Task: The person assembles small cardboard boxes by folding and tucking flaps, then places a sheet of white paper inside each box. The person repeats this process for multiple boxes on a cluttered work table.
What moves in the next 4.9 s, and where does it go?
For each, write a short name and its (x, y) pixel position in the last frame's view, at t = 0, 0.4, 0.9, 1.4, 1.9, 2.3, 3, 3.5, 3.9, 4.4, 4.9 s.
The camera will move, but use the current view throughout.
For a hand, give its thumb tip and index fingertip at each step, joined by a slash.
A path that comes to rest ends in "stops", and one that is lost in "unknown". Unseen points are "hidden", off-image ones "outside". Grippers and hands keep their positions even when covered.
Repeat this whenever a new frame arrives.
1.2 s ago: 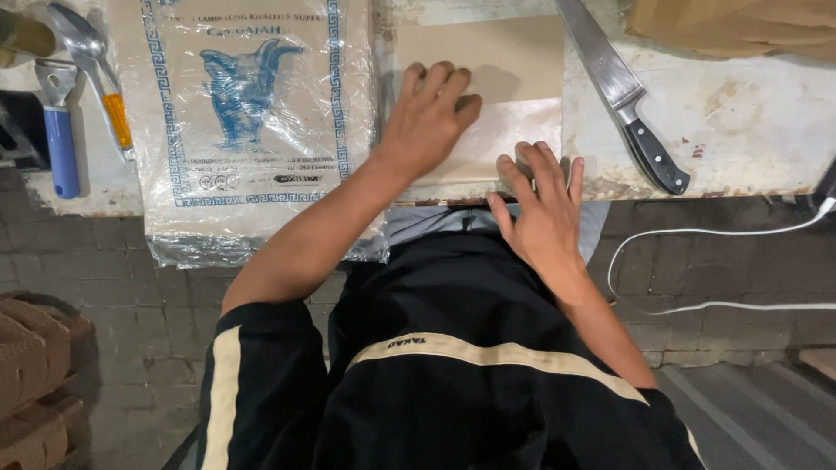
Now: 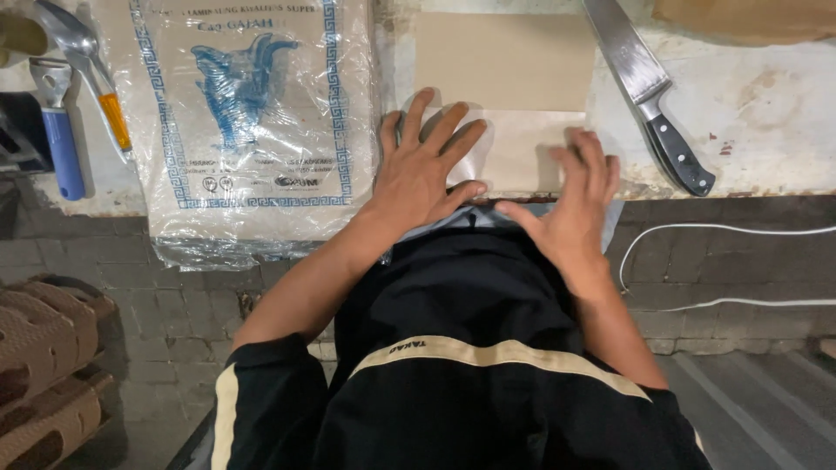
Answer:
tan wrapping paper sheet with a glossy side: (502, 107) (502, 107) (501, 106) (500, 107) (500, 106) (501, 107) (502, 104) (502, 103) (486, 89) (485, 104) (521, 170)
left hand: (489, 185)/(486, 122) (480, 173)/(483, 130) (458, 180)/(460, 113) (459, 179)/(457, 107) (461, 175)/(463, 114) (461, 178)/(462, 114) (457, 189)/(462, 112) (434, 192)/(456, 108) (455, 190)/(450, 104) (466, 200)/(474, 168) (444, 227)/(469, 214)
right hand: (496, 202)/(552, 150) (518, 174)/(547, 103) (518, 176)/(547, 101) (518, 175)/(546, 101) (516, 175)/(549, 97) (508, 185)/(549, 94) (487, 189)/(540, 90) (539, 192)/(592, 91) (622, 182)/(651, 132) (556, 184)/(590, 135) (573, 200)/(580, 171)

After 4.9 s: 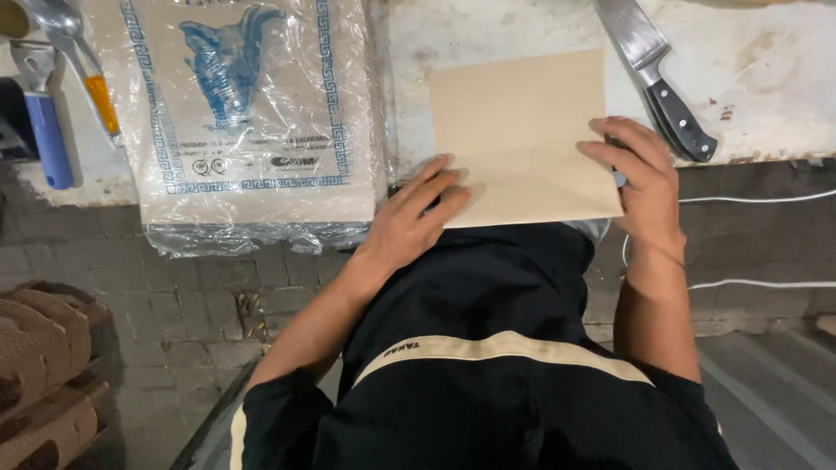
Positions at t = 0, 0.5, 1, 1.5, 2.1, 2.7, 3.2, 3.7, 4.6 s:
tan wrapping paper sheet with a glossy side: (522, 144) (529, 134) (528, 130) (529, 139) (528, 143) (529, 126) (528, 121) (522, 122) (520, 123)
left hand: (447, 204)/(471, 189) (444, 150)/(470, 142) (443, 155)/(463, 150) (440, 161)/(460, 156) (441, 161)/(460, 159) (449, 156)/(434, 162) (446, 150)/(435, 160) (420, 155)/(533, 103) (504, 171)/(518, 103)
right hand: (576, 173)/(582, 143) (592, 147)/(587, 144) (602, 135)/(595, 135) (589, 145)/(595, 143) (602, 168)/(596, 154) (594, 152)/(609, 159) (595, 139)/(605, 153) (592, 144)/(603, 162) (503, 155)/(530, 88)

